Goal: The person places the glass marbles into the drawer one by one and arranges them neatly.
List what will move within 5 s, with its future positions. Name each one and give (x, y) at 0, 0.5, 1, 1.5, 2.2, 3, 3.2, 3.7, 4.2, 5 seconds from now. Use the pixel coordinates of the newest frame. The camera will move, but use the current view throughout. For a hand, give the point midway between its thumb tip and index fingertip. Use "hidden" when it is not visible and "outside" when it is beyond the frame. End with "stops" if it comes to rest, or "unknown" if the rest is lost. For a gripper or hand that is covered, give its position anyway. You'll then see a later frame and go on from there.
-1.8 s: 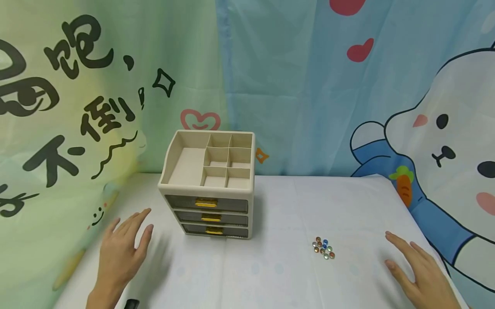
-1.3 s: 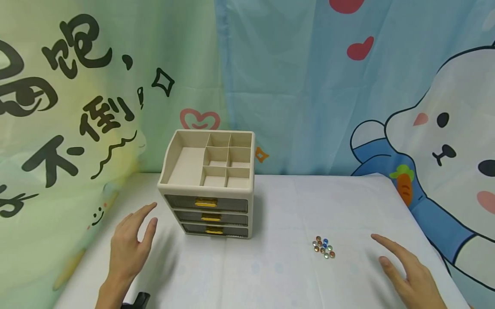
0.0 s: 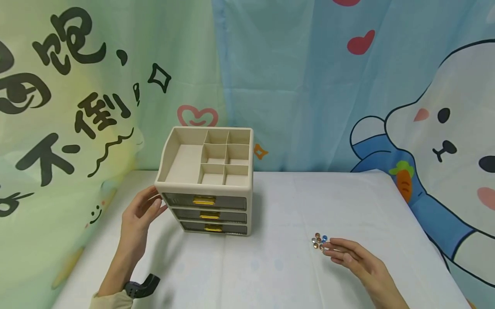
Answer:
left hand: (170, 192) (173, 191) (173, 191) (173, 192) (175, 192) (177, 190) (177, 189) stops
right hand: (338, 242) (319, 240) (305, 238) (293, 234) (273, 230) (249, 223) (245, 223) (234, 217) (228, 211) (220, 199)

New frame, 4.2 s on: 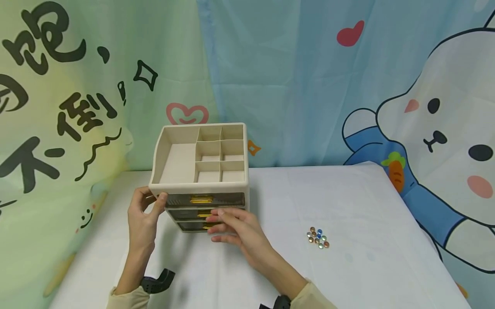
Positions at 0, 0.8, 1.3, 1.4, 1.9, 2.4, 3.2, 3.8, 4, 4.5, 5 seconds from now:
clear drawer with gold handle: (202, 199) (202, 199) (202, 200) (202, 200) (201, 201) (200, 205) (198, 214) (198, 219) (198, 221) (197, 224) (197, 226)
right hand: (221, 210) (212, 199) (211, 199) (211, 198) (210, 202) (211, 209) (207, 228) (207, 240) (206, 243) (206, 251) (204, 259)

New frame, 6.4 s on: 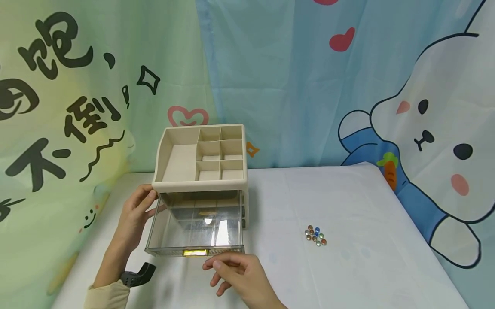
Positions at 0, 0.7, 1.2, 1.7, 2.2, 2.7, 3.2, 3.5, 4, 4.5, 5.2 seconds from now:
right hand: (216, 260) (256, 254) (280, 242) (303, 239) (319, 238) (326, 236) (329, 238) stops

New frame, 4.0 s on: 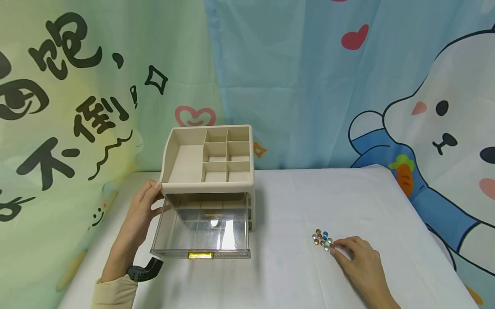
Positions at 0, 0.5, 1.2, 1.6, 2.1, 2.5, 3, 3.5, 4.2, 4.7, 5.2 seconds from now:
amber glass marble: (333, 247) (332, 247) (334, 246) (335, 242) (330, 234) (319, 227) (307, 219) (293, 213) (272, 206) (255, 204) (239, 203)
right hand: (336, 245) (336, 246) (336, 246) (337, 241) (333, 234) (323, 228) (311, 221) (298, 215) (278, 209) (260, 205) (244, 204)

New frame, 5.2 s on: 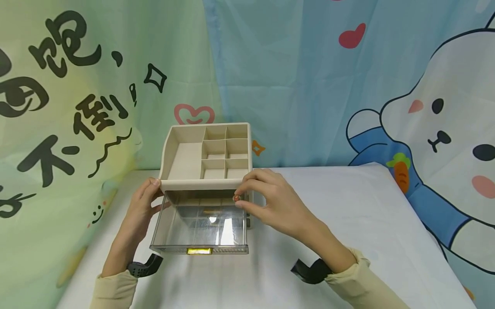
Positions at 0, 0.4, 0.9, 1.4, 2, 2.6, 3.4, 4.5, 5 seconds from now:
amber glass marble: (237, 198) (222, 198) (211, 208) (202, 218) (197, 231) (199, 241) hidden hidden hidden
right hand: (242, 201) (230, 201) (221, 210) (210, 220) (206, 232) (208, 241) (210, 241) (212, 235) (222, 227)

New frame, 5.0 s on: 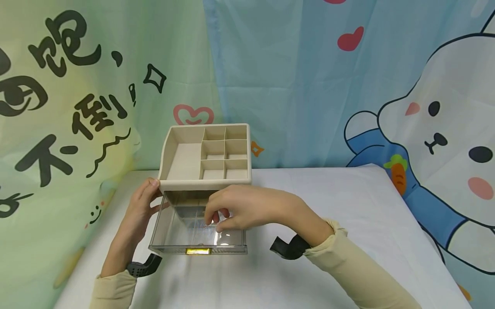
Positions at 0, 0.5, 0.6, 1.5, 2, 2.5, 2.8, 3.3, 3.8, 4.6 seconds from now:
right hand: (221, 227) (234, 227) (236, 227) (257, 221) (278, 221) (306, 227) (321, 229) (339, 231) (340, 231) (333, 236)

